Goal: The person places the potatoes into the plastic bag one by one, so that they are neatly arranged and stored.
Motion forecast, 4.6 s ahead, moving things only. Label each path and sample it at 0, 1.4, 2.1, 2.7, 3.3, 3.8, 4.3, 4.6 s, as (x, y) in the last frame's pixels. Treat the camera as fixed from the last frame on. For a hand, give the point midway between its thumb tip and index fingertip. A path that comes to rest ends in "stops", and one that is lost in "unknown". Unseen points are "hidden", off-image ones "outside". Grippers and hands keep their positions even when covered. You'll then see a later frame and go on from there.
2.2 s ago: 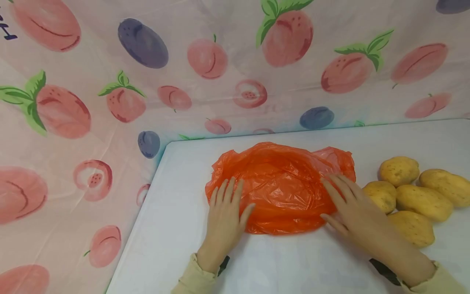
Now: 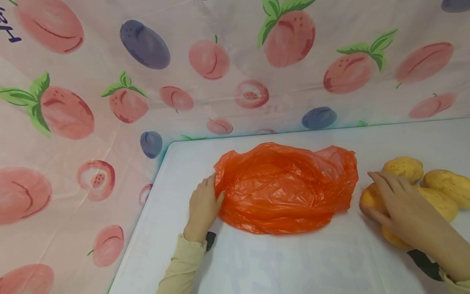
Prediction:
small yellow potato: (376, 199) (376, 198) (376, 195) (373, 186) (370, 178) (366, 174) (348, 171) (340, 171)
right hand: (364, 192) (367, 202) (366, 198) (365, 190) (362, 185) (354, 179) (342, 175) (332, 175)

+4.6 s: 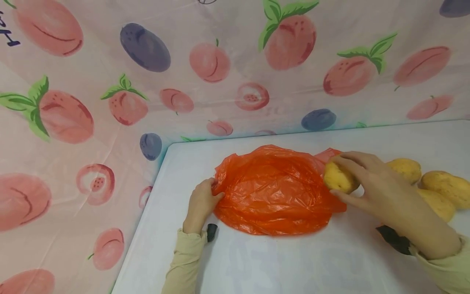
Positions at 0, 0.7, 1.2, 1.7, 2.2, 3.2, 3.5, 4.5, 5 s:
small yellow potato: (342, 176) (317, 179) (301, 179) (288, 178) (280, 176) (269, 175) (267, 172) (265, 167) (264, 165)
right hand: (333, 178) (308, 179) (292, 181) (282, 180) (273, 178) (263, 175) (262, 172) (261, 165) (260, 163)

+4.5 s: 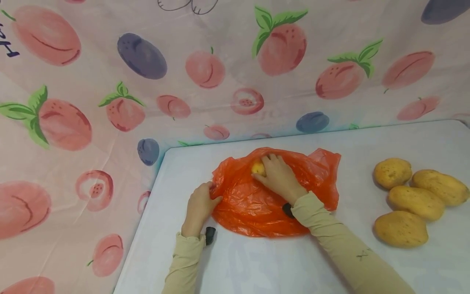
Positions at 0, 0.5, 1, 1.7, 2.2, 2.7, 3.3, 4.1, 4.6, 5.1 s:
right hand: (257, 167) (256, 165) (257, 168) (261, 171) (267, 174) (273, 177) (284, 183) (301, 187) (311, 187) (318, 191)

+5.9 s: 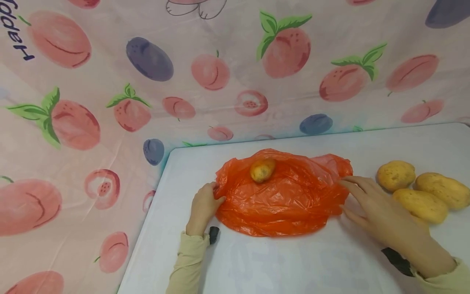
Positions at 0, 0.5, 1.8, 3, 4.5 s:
oval yellow potato: (416, 226) (416, 226) (416, 226) (394, 225) (351, 199)
right hand: (341, 197) (355, 202) (375, 225) (374, 227) (333, 202)

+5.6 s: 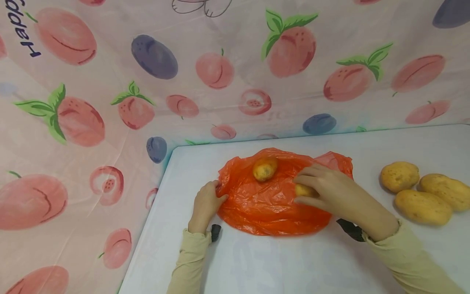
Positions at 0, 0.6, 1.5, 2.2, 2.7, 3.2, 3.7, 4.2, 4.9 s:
oval yellow potato: (312, 190) (293, 190) (267, 191) (253, 191) (247, 191) (245, 190) stops
right hand: (294, 195) (276, 194) (253, 196) (240, 197) (234, 197) (232, 195) (234, 194) (234, 192) (234, 190)

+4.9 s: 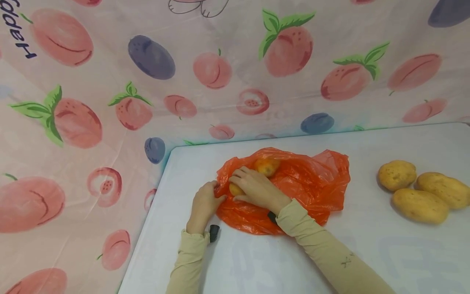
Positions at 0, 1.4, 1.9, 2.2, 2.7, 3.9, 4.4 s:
right hand: (233, 190) (255, 190) (266, 189) (273, 188) (288, 189) (322, 186) (335, 185)

